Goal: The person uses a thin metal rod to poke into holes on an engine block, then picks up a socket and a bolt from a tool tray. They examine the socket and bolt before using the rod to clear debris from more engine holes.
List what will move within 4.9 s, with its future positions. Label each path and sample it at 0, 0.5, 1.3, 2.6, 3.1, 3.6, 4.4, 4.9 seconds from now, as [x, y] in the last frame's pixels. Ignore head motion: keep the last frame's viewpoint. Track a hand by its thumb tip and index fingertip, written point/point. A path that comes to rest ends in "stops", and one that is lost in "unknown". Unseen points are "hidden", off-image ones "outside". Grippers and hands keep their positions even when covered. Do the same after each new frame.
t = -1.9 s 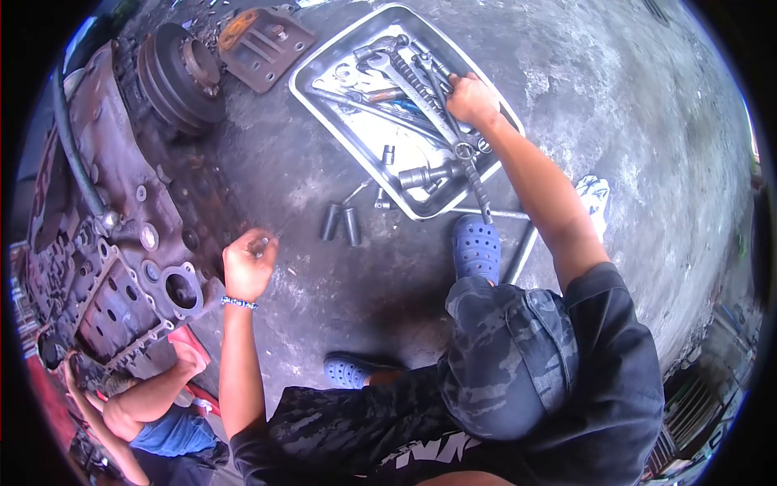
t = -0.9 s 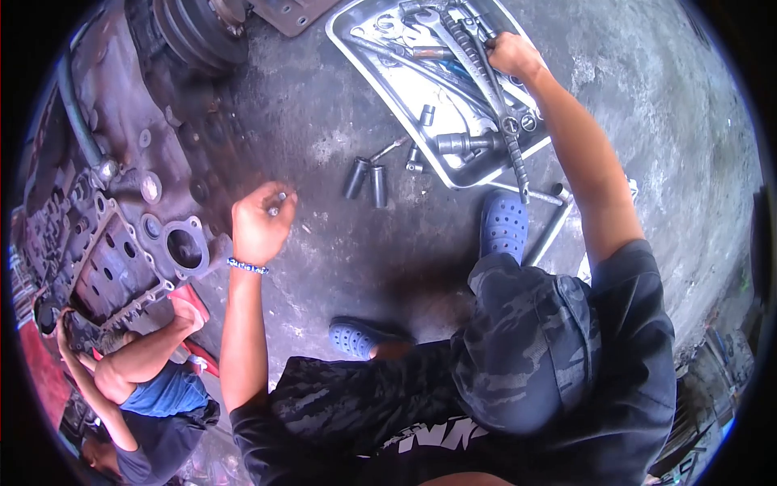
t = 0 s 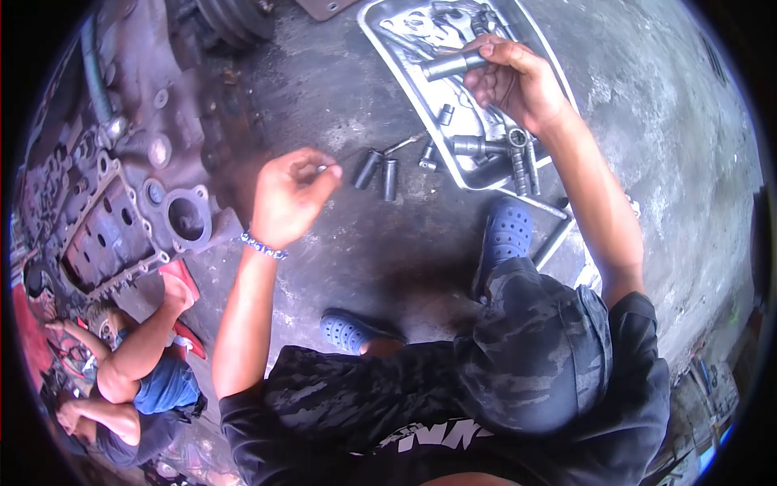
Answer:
deep steel socket: [453, 64] [400, 112] [386, 131] hidden hidden hidden hidden hidden
long thin metal rod with a bolt head: [319, 171] [351, 169] [336, 152] hidden hidden hidden hidden [348, 248]
left hand: [332, 172]/[329, 170] [365, 176]/[364, 166] [356, 173]/[343, 142] [309, 228]/[307, 215] [323, 242]/[323, 228] [321, 243]/[321, 228] [322, 238]/[319, 226] [339, 246]/[343, 239]
right hand: [490, 45]/[472, 51] [414, 62]/[411, 89] [403, 129]/[385, 112] unknown

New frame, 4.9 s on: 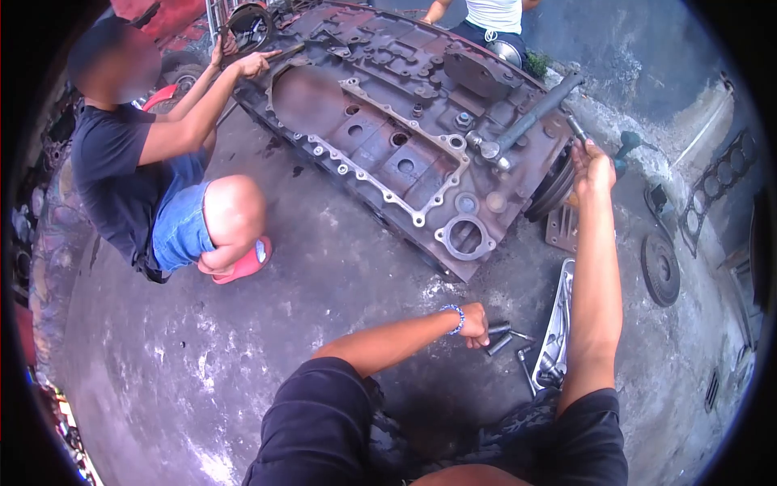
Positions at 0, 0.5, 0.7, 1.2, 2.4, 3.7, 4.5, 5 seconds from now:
deep steel socket: [578, 131] [589, 132] [591, 132] [592, 131] [585, 134] [591, 87] hidden hidden
long thin metal rod with a bolt head: [484, 347] [485, 352] hidden hidden hidden hidden hidden [512, 304]
left hand: [487, 341]/[484, 341] [479, 360]/[477, 356] [472, 368]/[469, 363] [478, 362]/[475, 359] [479, 360]/[477, 356] [479, 342]/[475, 342] [482, 341]/[479, 341] [519, 302]/[519, 306]
right hand: [587, 140]/[590, 141] [601, 145]/[599, 139] [601, 143]/[600, 134] [605, 143]/[603, 134] [597, 142]/[595, 135] [593, 88]/[594, 84] [525, 145]/[527, 136] [517, 316]/[505, 313]

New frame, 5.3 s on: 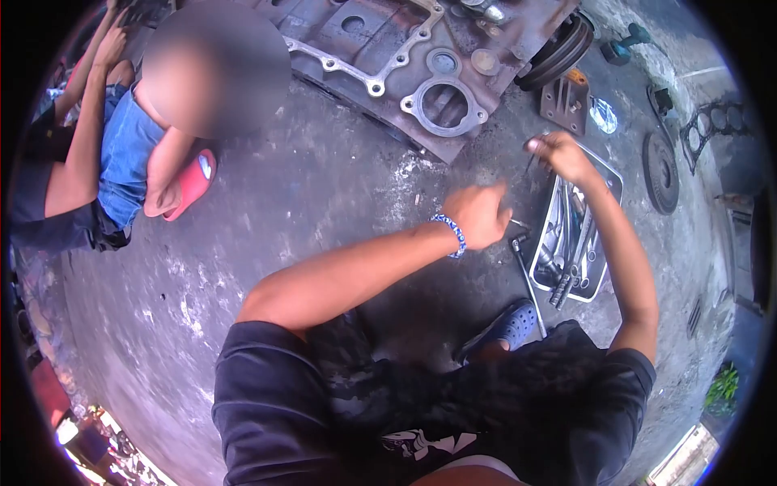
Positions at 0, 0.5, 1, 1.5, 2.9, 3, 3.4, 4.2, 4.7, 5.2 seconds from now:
long thin metal rod with a bolt head: [531, 158] [515, 86] [514, 95] [500, 132] [501, 112] [506, 108] [507, 123] [458, 151] [480, 138] [476, 145]
left hand: [505, 216]/[499, 201] [451, 237]/[442, 230] stops
right hand: [527, 145]/[530, 149] [529, 73]/[529, 61] [517, 74]/[525, 60] [491, 133]/[501, 124] [515, 101]/[519, 96] [525, 95]/[530, 87] [521, 113]/[529, 110] [495, 158]/[475, 153] [499, 138]/[499, 137] [500, 141]/[496, 135]

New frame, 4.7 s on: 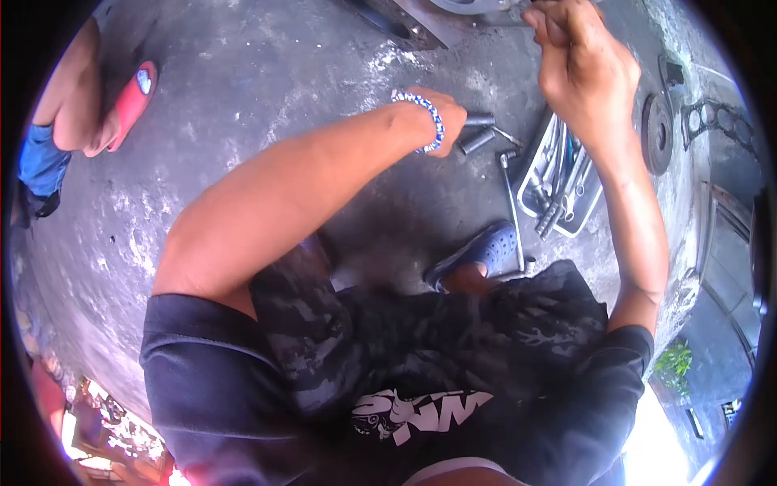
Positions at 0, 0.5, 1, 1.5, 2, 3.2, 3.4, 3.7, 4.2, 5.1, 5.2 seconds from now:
long thin metal rod with a bolt head: [522, 17] [516, 23] [531, 29] [592, 24] [587, 5] [591, 15] [583, 16] [556, 16] [574, 11] [562, 22] [548, 23]
left hand: [437, 142]/[430, 133] [435, 144]/[428, 135] [433, 139]/[433, 133] [438, 147]/[431, 138] [437, 145]/[425, 137] [439, 145]/[425, 136] [441, 147]/[428, 137] [439, 147]/[427, 136] [440, 149]/[428, 138] [447, 155]/[436, 145] [446, 153]/[435, 143]
right hand: [547, 25]/[552, 22] [550, 27]/[551, 18] [564, 37]/[566, 20] [604, 7]/[615, 6] [620, 14]/[621, 14] [617, 35]/[608, 21] [613, 41]/[605, 29] [583, 52]/[572, 25] [587, 44]/[579, 21] [574, 46]/[567, 31] [566, 49]/[558, 32]

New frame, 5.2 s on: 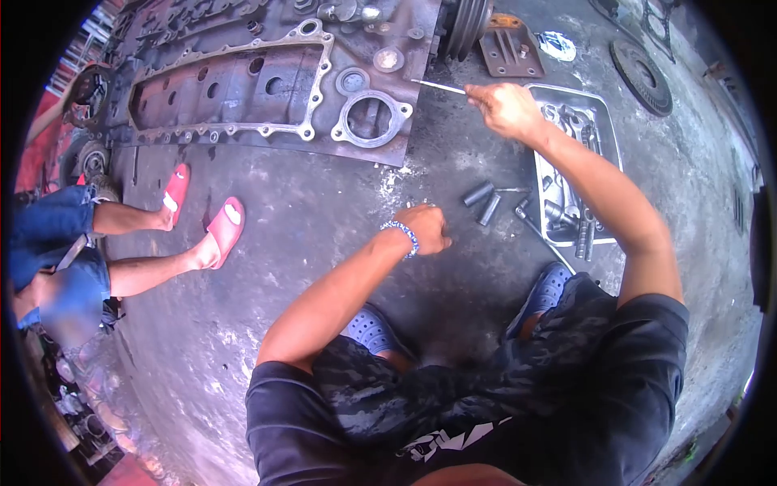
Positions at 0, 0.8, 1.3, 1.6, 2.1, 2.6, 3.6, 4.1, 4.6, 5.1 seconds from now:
long thin metal rod with a bolt head: [452, 89] [457, 78] [455, 64] [450, 66] [454, 58] [455, 64] [448, 66] [448, 66] [447, 42] [423, 34]
right hand: [476, 98]/[466, 88] [482, 85]/[473, 77] [477, 83]/[470, 79] [475, 83]/[470, 81] [481, 76]/[475, 72] [482, 75]/[477, 73] [470, 79]/[462, 69] [466, 79]/[465, 77] [459, 56]/[461, 56] [449, 58]/[442, 48]

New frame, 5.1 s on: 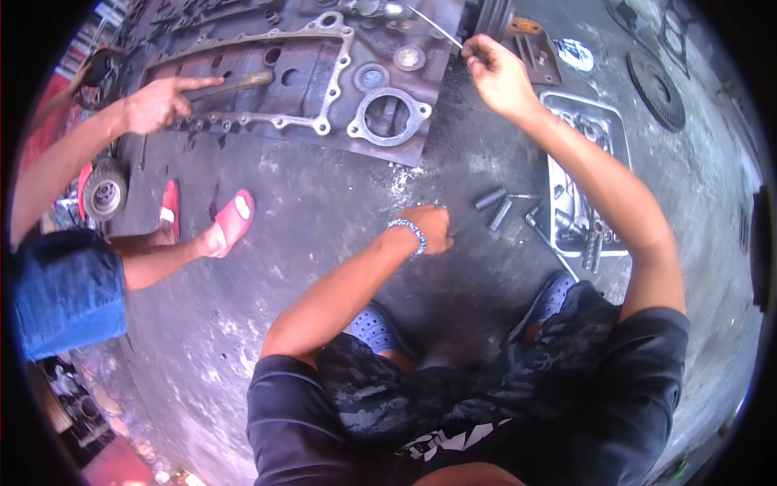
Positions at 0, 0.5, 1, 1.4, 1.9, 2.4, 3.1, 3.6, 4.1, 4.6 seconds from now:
long thin metal rod with a bolt head: [446, 34] [418, 64] [415, 54] [410, 35] [416, 22] [376, 34] [412, 20] hidden hidden hidden
left hand: [447, 242]/[437, 238] [445, 239]/[435, 236] [447, 237]/[436, 234] [446, 238]/[435, 235] [448, 239]/[438, 233] [446, 238]/[439, 232] [449, 242]/[441, 236] [447, 238]/[437, 234] [469, 241]/[461, 236] [457, 239]/[445, 233]
right hand: [470, 60]/[464, 50] [432, 73]/[424, 66] [429, 56]/[422, 48] [421, 38]/[418, 27] [423, 13]/[427, 8] [400, 39]/[380, 27] [417, 8]/[417, 4] [403, 28]/[396, 16] [392, 39]/[382, 29] [407, 31]/[404, 22]

